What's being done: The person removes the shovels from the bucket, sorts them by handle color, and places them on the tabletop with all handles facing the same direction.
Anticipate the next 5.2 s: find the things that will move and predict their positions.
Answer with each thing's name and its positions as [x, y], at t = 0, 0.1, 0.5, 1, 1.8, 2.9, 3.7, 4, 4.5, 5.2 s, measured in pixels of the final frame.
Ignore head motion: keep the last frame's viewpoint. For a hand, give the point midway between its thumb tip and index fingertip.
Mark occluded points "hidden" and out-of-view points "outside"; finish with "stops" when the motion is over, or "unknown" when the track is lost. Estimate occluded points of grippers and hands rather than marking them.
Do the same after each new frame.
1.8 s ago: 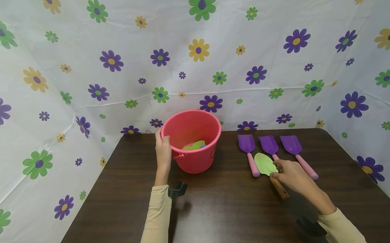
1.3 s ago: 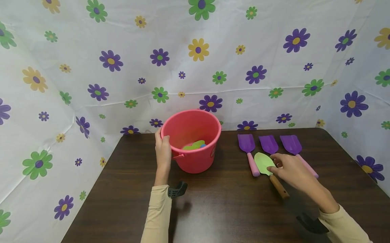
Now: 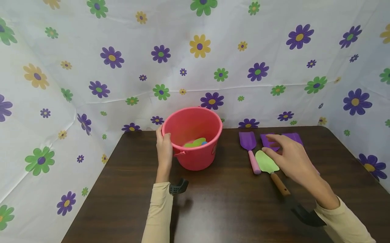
right hand: [266, 144] [265, 140] [255, 130] [242, 124] [223, 119] [195, 125] [187, 132] [187, 134] [188, 140] [191, 146]

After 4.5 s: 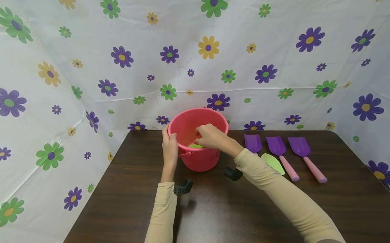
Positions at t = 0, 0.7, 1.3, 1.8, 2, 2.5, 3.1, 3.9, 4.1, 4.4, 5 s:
green shovel with yellow handle: hidden hidden hidden [201, 143] [201, 142] [205, 141] [209, 136] [212, 124] [213, 123] [217, 126] [224, 119]
right hand: [194, 141] [197, 146] [201, 146] [204, 144] [204, 142] [207, 136] [211, 131] [212, 127] [211, 124] [214, 121] [222, 114]

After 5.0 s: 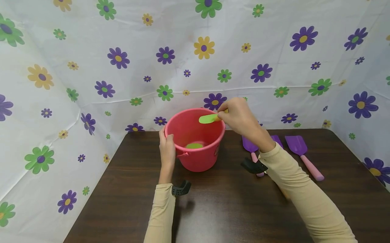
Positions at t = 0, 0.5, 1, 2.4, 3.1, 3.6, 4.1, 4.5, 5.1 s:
green shovel with yellow handle: [219, 117] [228, 115] [243, 110] [279, 122] [293, 139] [299, 148] [306, 157] [309, 159] [310, 162]
right hand: [218, 113] [233, 110] [254, 105] [293, 120] [306, 136] [314, 146] [321, 154] [325, 157] [325, 160]

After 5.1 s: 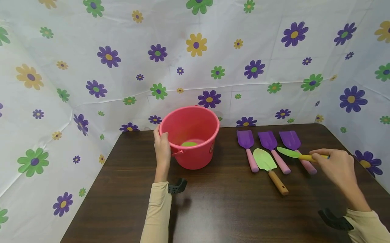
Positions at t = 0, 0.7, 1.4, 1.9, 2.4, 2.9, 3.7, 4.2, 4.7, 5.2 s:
green shovel with yellow handle: [302, 157] [301, 162] [298, 169] [297, 170] [297, 171] [297, 171] [290, 169] stops
right hand: [317, 155] [314, 163] [310, 173] [308, 178] unknown

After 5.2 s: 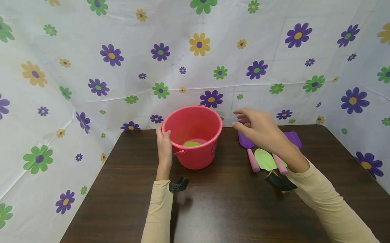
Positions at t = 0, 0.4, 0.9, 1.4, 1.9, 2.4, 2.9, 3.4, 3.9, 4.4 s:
right hand: [233, 119] [225, 121] [211, 123] [196, 128] [190, 133] [188, 135] [187, 140] [186, 143] [189, 145] [193, 145]

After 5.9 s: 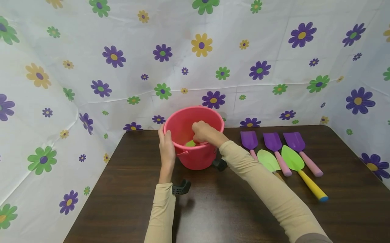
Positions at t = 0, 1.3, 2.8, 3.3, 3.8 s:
bright green shovel with wooden handle: [193, 143] [202, 131] [233, 118] [252, 117] [266, 116]
right hand: [196, 140] [202, 130] [233, 117] [252, 116] [267, 116]

